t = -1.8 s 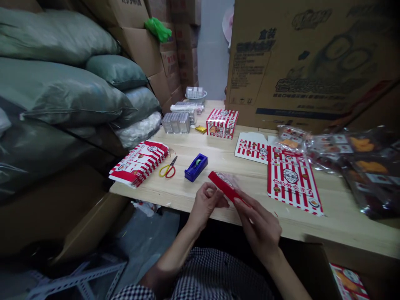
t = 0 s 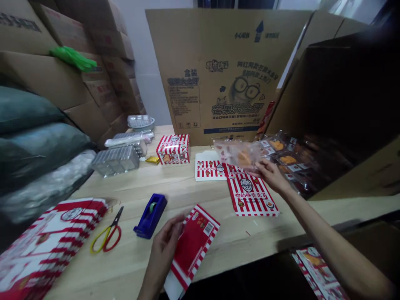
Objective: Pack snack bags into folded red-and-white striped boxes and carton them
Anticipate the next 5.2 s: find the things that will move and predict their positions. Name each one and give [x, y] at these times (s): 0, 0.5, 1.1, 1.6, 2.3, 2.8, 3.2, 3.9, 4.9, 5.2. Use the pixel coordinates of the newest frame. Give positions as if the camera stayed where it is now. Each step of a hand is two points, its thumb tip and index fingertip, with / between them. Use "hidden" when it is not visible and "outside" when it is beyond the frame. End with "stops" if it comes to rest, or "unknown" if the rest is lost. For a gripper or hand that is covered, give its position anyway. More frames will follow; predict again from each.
red-and-white striped box: [191, 247] [185, 253] [189, 249] [203, 262] [205, 262] [199, 258] [190, 256] [197, 249] stops
clear plastic snack bag: [239, 155] outside outside outside outside [152, 278] hidden hidden hidden hidden
left hand: [178, 222]/[181, 216] outside outside [118, 295]/[124, 285] outside/[138, 286] [139, 277]/[140, 263] [176, 266]/[180, 246] [177, 250]/[182, 224] [180, 241]/[184, 232] [183, 237]/[187, 231]
right hand: [253, 162]/[252, 167] [237, 277]/[232, 284] [210, 263]/[175, 234] [212, 294]/[186, 248] [208, 299]/[187, 250] [198, 291]/[186, 243] [185, 278]/[194, 229] [225, 231]/[220, 223] [223, 224]/[214, 223] [217, 228]/[209, 218]

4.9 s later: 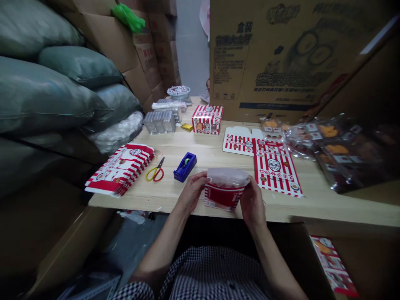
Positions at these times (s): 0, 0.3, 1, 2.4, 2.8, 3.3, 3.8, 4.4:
red-and-white striped box: [225, 189] [225, 189] [223, 233] [223, 248] [223, 248] [222, 247] [225, 252] [222, 248]
left hand: [212, 180]/[215, 176] [214, 179]/[217, 176] [207, 200]/[210, 198] [213, 212]/[218, 206] [213, 208]/[220, 207] [216, 205]/[221, 202] [216, 215]/[225, 209] [210, 215]/[217, 209]
right hand: [249, 178]/[240, 177] [243, 179]/[237, 172] [232, 195]/[228, 193] [231, 210]/[225, 203] [232, 206]/[225, 207] [228, 204]/[223, 202] [230, 211]/[226, 210] [238, 217]/[231, 204]

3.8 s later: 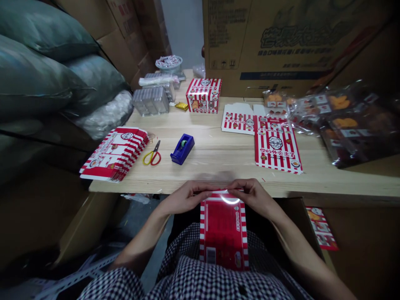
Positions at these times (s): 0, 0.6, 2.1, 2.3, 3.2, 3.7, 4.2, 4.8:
red-and-white striped box: [224, 229] [221, 226] [217, 226] [216, 226] [217, 247] [206, 293] [208, 265] [222, 221]
left hand: [214, 196]/[224, 190] [208, 196]/[216, 190] [224, 188]/[225, 190] [225, 188]/[224, 191] [208, 219]/[218, 202] [185, 257]/[195, 237] [194, 229]/[199, 213] [181, 163]/[175, 155]
right hand: [228, 191]/[224, 191] [237, 197]/[229, 184] [228, 197]/[224, 177] [227, 197]/[223, 178] [238, 215]/[232, 200] [235, 258]/[231, 242] [230, 240]/[220, 223] [241, 200]/[236, 191]

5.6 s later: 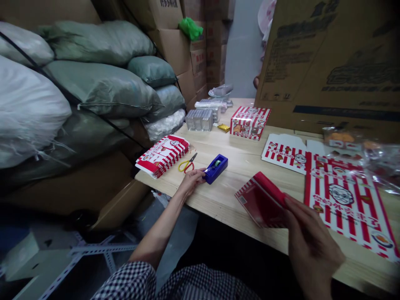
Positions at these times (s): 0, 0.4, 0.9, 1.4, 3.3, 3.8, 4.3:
red-and-white striped box: [264, 201] [255, 202] [252, 203] [254, 207] outside stops
red-and-white striped box: [162, 152] [162, 152] [162, 152] [162, 152] [162, 152] [162, 153] [193, 171]
left hand: [207, 172]/[205, 176] [203, 180]/[203, 182] [253, 198]/[235, 173] [243, 206]/[247, 191] [237, 202]/[237, 187] [174, 155]/[169, 153] [174, 168]/[172, 157]
right hand: [287, 216]/[289, 203] [266, 212]/[259, 201] [260, 213]/[255, 202] [265, 218]/[263, 203] unknown

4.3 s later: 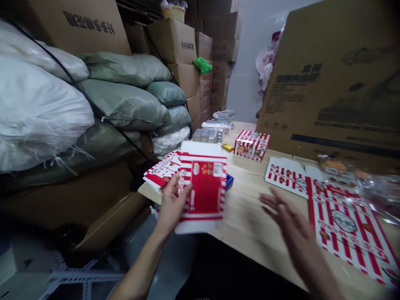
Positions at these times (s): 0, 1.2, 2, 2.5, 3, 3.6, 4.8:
red-and-white striped box: [202, 187] [254, 282] outside outside outside outside outside
left hand: [192, 183]/[189, 173] [254, 242]/[251, 223] [243, 248]/[236, 223] [238, 233]/[238, 229] [239, 249]/[237, 250] [239, 242]/[239, 246] [238, 241]/[237, 234]
right hand: [274, 210]/[267, 193] [277, 256]/[280, 233] [287, 275]/[296, 245] [280, 249]/[272, 233] [277, 269]/[267, 257] [275, 258]/[272, 256] [271, 269]/[269, 248]

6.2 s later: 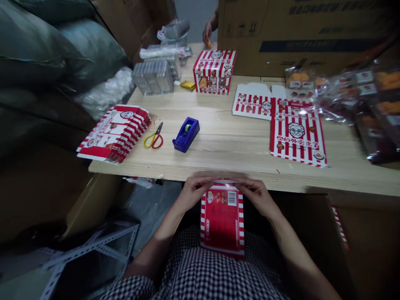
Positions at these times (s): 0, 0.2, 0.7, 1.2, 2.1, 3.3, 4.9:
red-and-white striped box: [223, 218] [222, 221] [223, 219] [222, 218] [227, 214] [223, 213] [226, 194]
left hand: [214, 185]/[220, 178] [213, 185]/[219, 182] [215, 183]/[220, 179] [211, 185]/[220, 181] [210, 205]/[220, 199] [219, 206]/[224, 200] [182, 143]/[175, 138]
right hand: [237, 186]/[230, 179] [236, 187]/[229, 182] [232, 185]/[224, 182] [235, 189]/[225, 182] [243, 196]/[235, 185] [233, 205]/[232, 200] [241, 181]/[238, 171]

